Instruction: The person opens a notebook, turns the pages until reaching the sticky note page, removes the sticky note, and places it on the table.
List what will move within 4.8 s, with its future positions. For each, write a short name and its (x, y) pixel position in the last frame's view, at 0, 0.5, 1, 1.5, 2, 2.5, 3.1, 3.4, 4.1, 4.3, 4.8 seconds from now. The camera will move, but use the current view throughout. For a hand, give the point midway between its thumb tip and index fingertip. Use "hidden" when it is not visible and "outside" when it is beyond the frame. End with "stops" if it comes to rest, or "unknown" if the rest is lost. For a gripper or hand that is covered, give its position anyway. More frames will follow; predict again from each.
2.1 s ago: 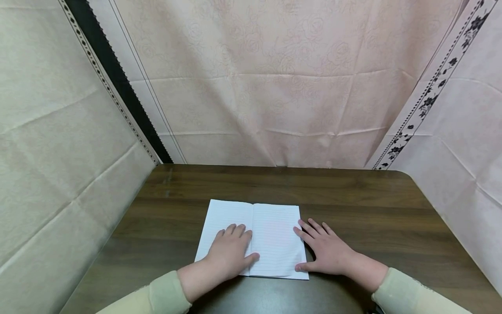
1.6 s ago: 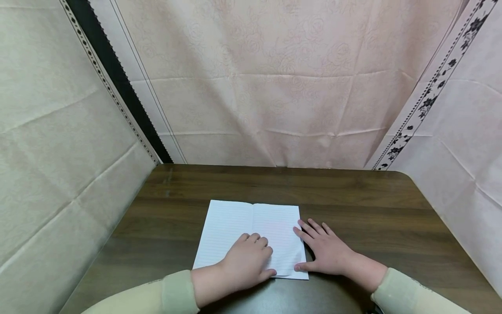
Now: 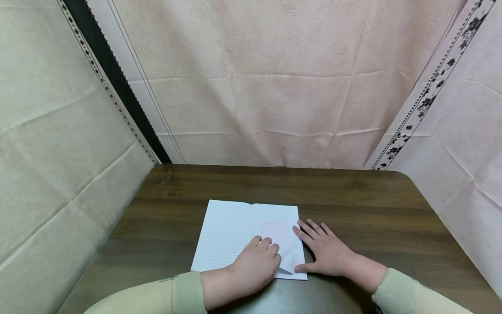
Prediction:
left hand: (271, 263) (267, 262) (258, 246) (233, 234) (212, 241) (204, 244) (194, 257) (195, 264) (195, 264) (197, 255) (240, 236)

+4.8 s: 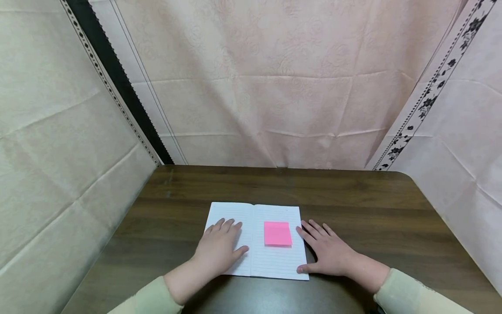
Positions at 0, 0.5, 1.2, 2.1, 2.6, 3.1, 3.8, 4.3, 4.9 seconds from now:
pink sticky note: (277, 234) (277, 234) (277, 234) (277, 234) (277, 234) (273, 233) (271, 231) (273, 224) (276, 219)
left hand: (242, 236) (252, 234) (252, 235) unknown

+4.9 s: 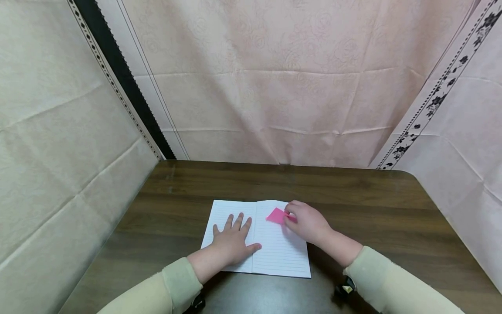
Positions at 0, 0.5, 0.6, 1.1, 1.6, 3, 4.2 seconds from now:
pink sticky note: (278, 217) (283, 213) (284, 211) (288, 204) (294, 199) (326, 222) (323, 228)
right hand: (282, 219) (287, 216) (288, 214) (293, 206) (298, 203) (334, 229) (314, 229)

